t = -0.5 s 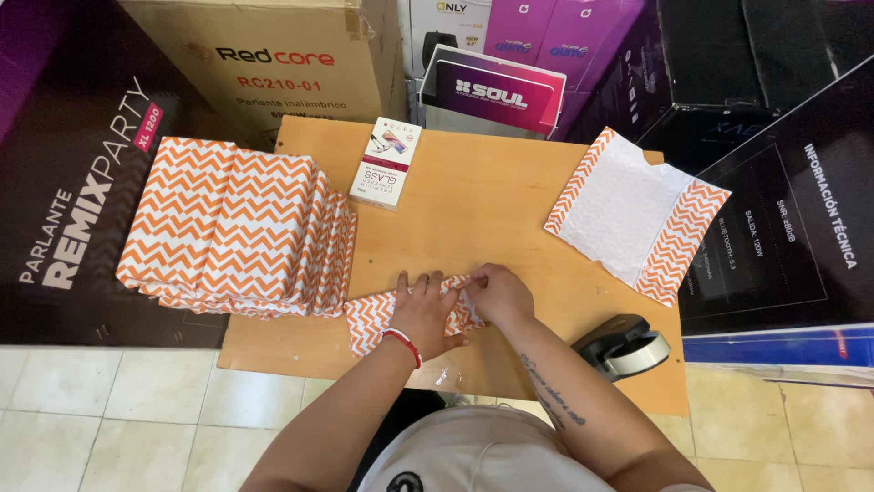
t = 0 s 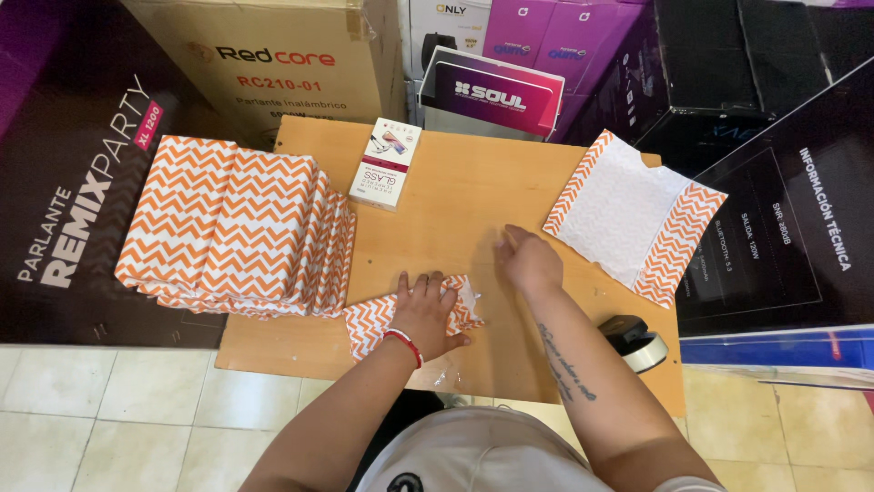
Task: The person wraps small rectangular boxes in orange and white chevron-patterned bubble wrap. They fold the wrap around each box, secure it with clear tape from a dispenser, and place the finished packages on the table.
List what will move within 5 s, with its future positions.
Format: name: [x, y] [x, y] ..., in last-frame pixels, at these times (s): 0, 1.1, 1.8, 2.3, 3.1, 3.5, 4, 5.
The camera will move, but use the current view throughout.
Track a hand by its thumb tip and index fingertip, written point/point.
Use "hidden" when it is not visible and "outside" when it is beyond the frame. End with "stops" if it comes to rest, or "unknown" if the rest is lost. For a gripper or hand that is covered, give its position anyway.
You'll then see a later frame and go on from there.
right hand: [502, 247]/[503, 240] [477, 291]/[464, 277] [461, 270]/[461, 276] [466, 279]/[467, 274] [459, 289]/[456, 278] [461, 291]/[461, 285] [472, 309]/[465, 305] [472, 315]/[468, 297]

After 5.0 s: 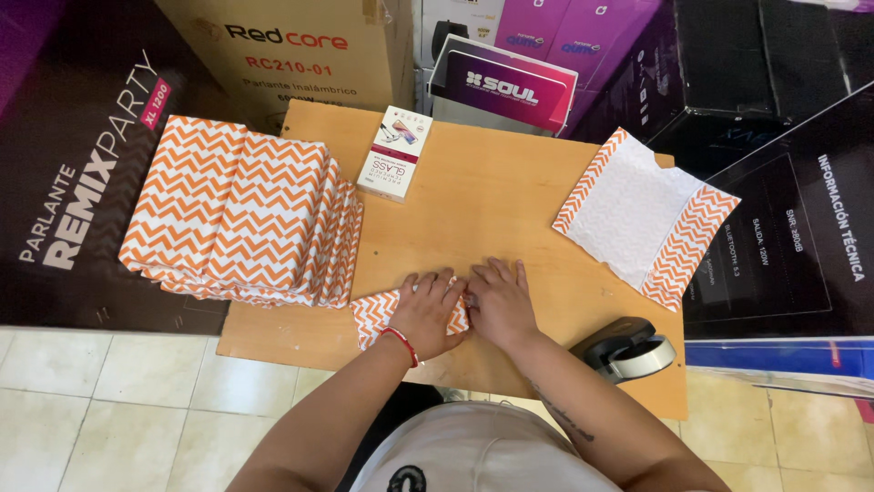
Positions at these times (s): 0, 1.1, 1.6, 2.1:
right hand: [474, 311]/[470, 292] [477, 293]/[481, 290] [456, 299]/[461, 293] [456, 322]/[456, 322]

